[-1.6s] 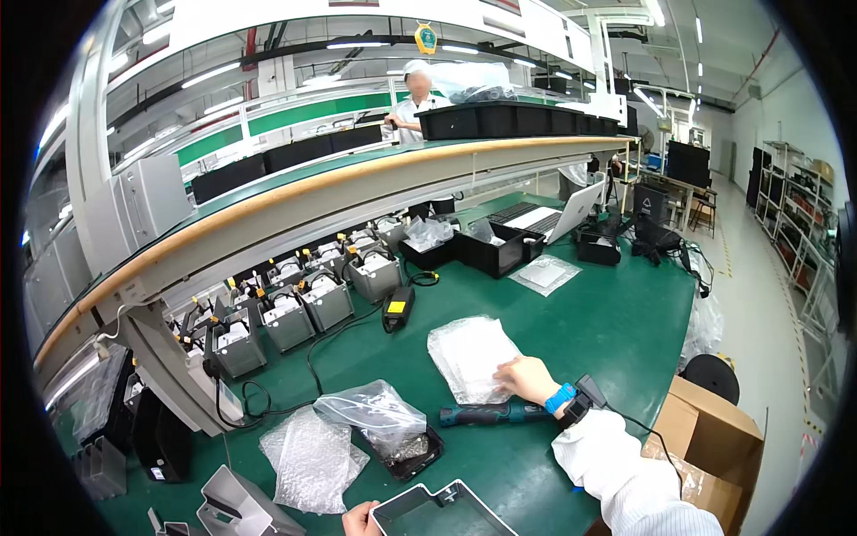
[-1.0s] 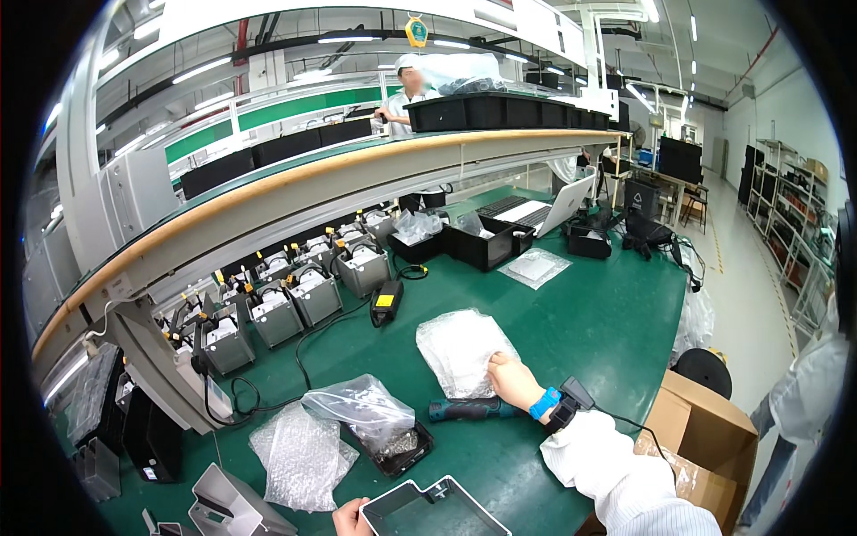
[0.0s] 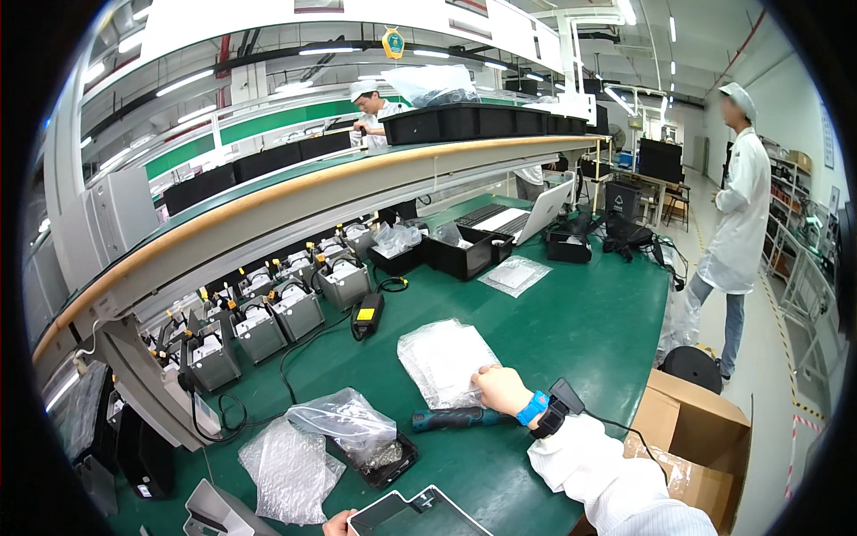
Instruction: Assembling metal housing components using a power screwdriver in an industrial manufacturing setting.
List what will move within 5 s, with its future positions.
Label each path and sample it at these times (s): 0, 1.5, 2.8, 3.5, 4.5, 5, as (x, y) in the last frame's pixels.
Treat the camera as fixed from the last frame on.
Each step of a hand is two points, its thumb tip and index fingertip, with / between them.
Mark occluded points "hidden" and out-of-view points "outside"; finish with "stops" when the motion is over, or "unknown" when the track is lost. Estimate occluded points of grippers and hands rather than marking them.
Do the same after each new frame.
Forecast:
white metal cover plate: (450, 366) (409, 439) (427, 454) (494, 529) (413, 510) (421, 529)
bubble wrap sleeve: (449, 363) (391, 442) (291, 484) stops
left hand: (356, 516)/(364, 516) (308, 527)/(324, 512) (314, 517)/(298, 490) outside/(426, 528) outside/(349, 512) outside/(329, 518)
right hand: (486, 391)/(480, 383) (478, 429)/(470, 424) (477, 423)/(462, 424) (494, 494)/(483, 493) outside/(430, 471) outside/(430, 498)

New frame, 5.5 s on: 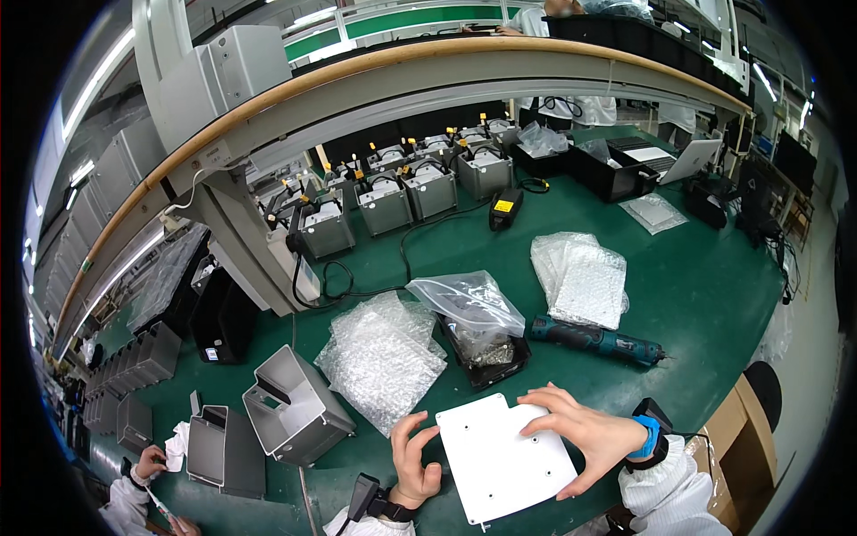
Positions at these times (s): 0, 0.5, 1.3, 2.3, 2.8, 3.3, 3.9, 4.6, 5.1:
right hand: (560, 497)/(528, 432) (568, 495)/(533, 437) (576, 486)/(536, 415) (576, 483)/(543, 410) (578, 482)/(543, 413) (578, 482)/(542, 413) (574, 486)/(538, 414) (575, 486)/(537, 416) (515, 380)/(503, 357)

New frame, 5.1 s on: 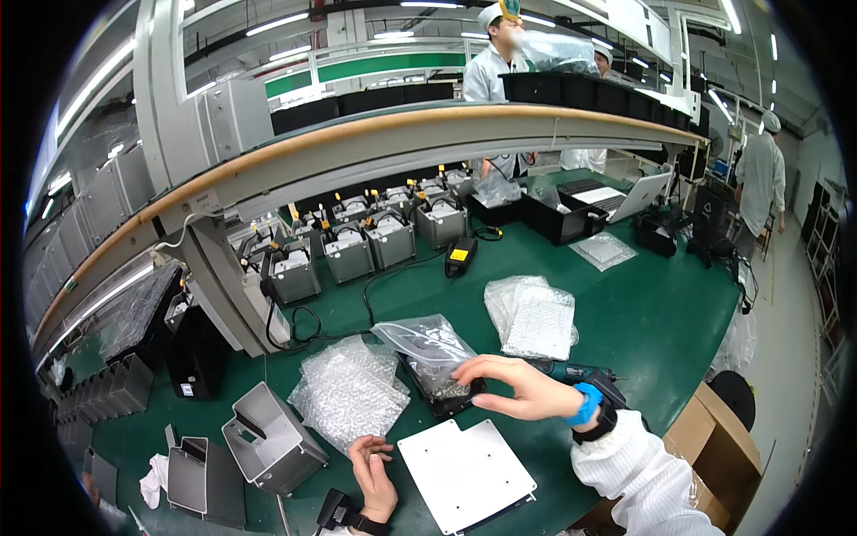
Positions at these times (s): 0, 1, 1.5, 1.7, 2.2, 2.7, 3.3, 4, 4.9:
clear zip bag of screws: (430, 348) (455, 345) (436, 346) (436, 346) (436, 346) (436, 346) (436, 346) (447, 342) (461, 347)
handful of small screws: hidden hidden (381, 390) (383, 408) (389, 445) (389, 445) stops
left hand: (374, 453)/(371, 436) (398, 445)/(396, 438) (359, 432)/(394, 430) (357, 432)/(399, 424) (362, 433)/(403, 426) (359, 432)/(404, 424) (358, 432)/(405, 426) (381, 433)/(404, 426) (362, 434)/(398, 421)
right hand: (478, 404)/(465, 385) (446, 365)/(443, 362) (391, 390)/(384, 386) (380, 436)/(371, 432) (398, 437)/(386, 434) (397, 436)/(386, 433) (403, 433)/(391, 431) (450, 347)/(446, 342) (454, 358)/(456, 354)

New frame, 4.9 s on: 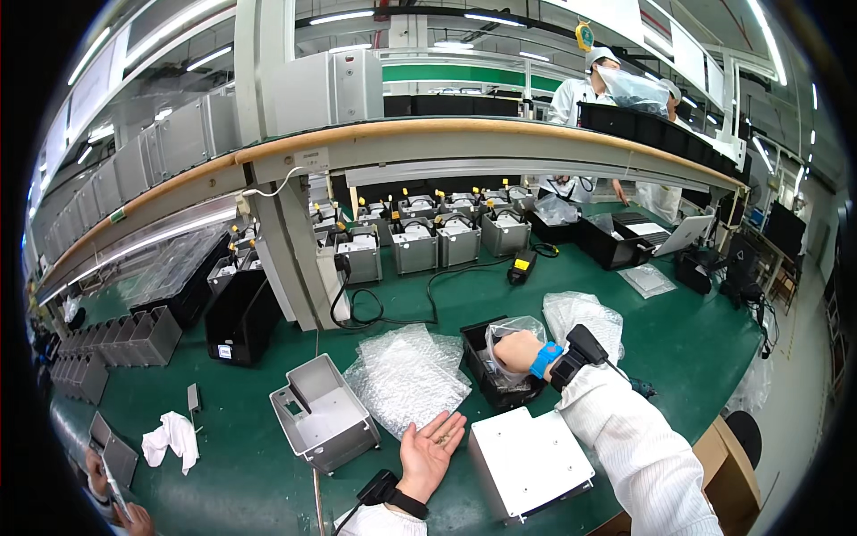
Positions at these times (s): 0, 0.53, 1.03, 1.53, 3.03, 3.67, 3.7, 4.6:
teal and black power screwdriver: (637, 387) (637, 387) (637, 387) (637, 387) (590, 384) (640, 284) (642, 286) (650, 308)
clear zip bag of screws: (514, 350) (514, 349) (511, 347) (527, 337) stops
left hand: (412, 422)/(448, 413) (424, 424)/(451, 413) (429, 422)/(448, 418) (434, 422)/(444, 415) (527, 412)/(527, 415) (517, 413)/(517, 413) (518, 414)/(518, 413) (525, 418)/(516, 414)
right hand: (505, 360)/(508, 357) (506, 361)/(508, 357) (501, 353)/(503, 350) (513, 409)/(519, 399) (597, 398)/(605, 381) (592, 339)/(602, 323) (590, 341)/(600, 326) (577, 357)/(588, 334)

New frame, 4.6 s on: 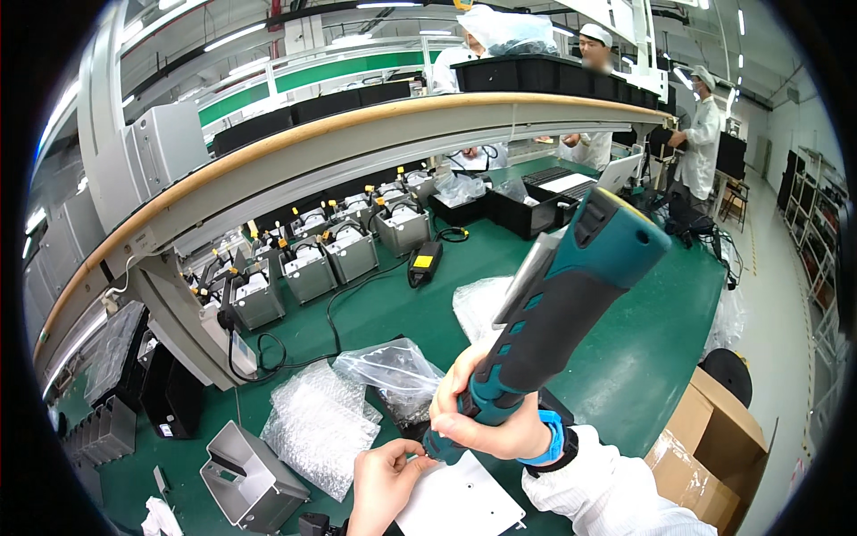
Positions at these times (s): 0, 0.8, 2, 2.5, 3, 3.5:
teal and black power screwdriver: (546, 328) (401, 334) (353, 353) (359, 351) (622, 354) (681, 397)
left hand: (433, 459)/(424, 454) (411, 455)/(409, 453) (418, 465)/(401, 462) (416, 466)/(407, 456) (393, 449)/(402, 432) (432, 466)/(446, 456)
right hand: (436, 424)/(448, 391) (369, 418)/(383, 399) (357, 441)/(352, 395) (359, 436)/(356, 394) (523, 409)/(543, 369) (643, 440)/(639, 397)

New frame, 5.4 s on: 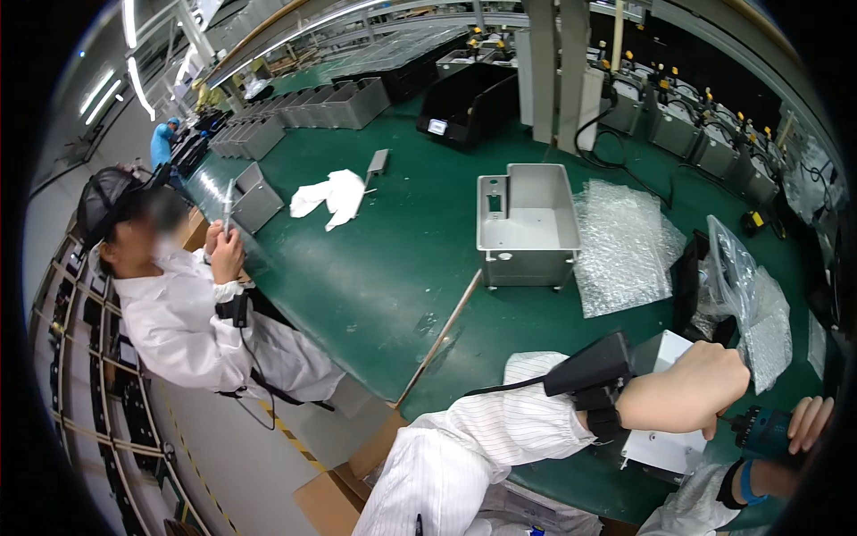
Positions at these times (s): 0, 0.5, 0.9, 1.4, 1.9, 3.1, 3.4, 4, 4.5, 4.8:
left hand: (700, 431)/(704, 409) (642, 440)/(645, 432) (621, 442)/(638, 439) (631, 443)/(650, 448) (688, 391)/(700, 400) (704, 364)/(713, 356) (714, 360)/(714, 371) (721, 398)/(722, 400) (710, 428)/(713, 415) (708, 430)/(713, 418)

